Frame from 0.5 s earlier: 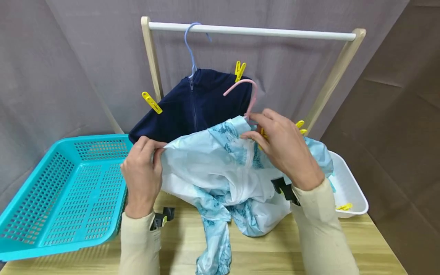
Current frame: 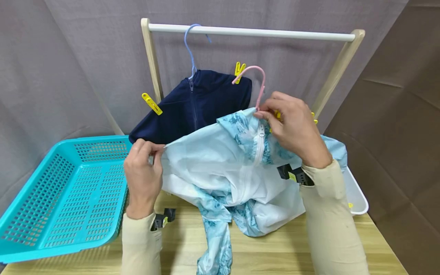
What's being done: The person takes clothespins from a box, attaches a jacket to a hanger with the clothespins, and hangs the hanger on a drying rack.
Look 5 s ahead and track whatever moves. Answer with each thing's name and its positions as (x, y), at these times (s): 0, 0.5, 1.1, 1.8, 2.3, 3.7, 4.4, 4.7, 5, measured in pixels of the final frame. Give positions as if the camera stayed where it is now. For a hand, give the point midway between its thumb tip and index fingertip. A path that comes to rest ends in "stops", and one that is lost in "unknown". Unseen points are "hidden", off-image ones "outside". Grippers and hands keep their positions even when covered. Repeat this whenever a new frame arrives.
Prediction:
light blue and white patterned jacket: (241, 170) (241, 162) (242, 164) (241, 170) (240, 171) (234, 178) (236, 179) (239, 174) (239, 181)
pink hanger: (258, 107) (274, 94) (275, 99) (257, 110) (250, 112) (264, 121) (262, 113) (253, 118) (259, 132)
yellow clothespin: (276, 120) (285, 110) (280, 114) (273, 119) (274, 134) (203, 128) (202, 135) (198, 135) (202, 141)
yellow clothespin: (313, 118) hidden hidden hidden (287, 112) (298, 129) (292, 126) (288, 123) (293, 146)
left hand: (170, 146) (155, 148) (176, 146) (186, 154) (176, 151) stops
right hand: (265, 115) (278, 103) (280, 105) (264, 117) (259, 126) (203, 130) (219, 129) unknown

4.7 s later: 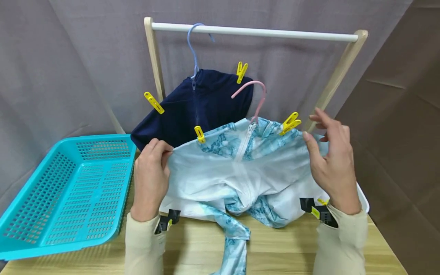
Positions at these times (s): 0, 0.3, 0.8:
light blue and white patterned jacket: (241, 174) (240, 181) (269, 176)
pink hanger: (255, 118) (261, 132) (329, 115)
yellow clothespin: (199, 134) (204, 140) (269, 101)
yellow clothespin: (290, 124) (295, 146) (355, 150)
left hand: (179, 151) (181, 151) (190, 144)

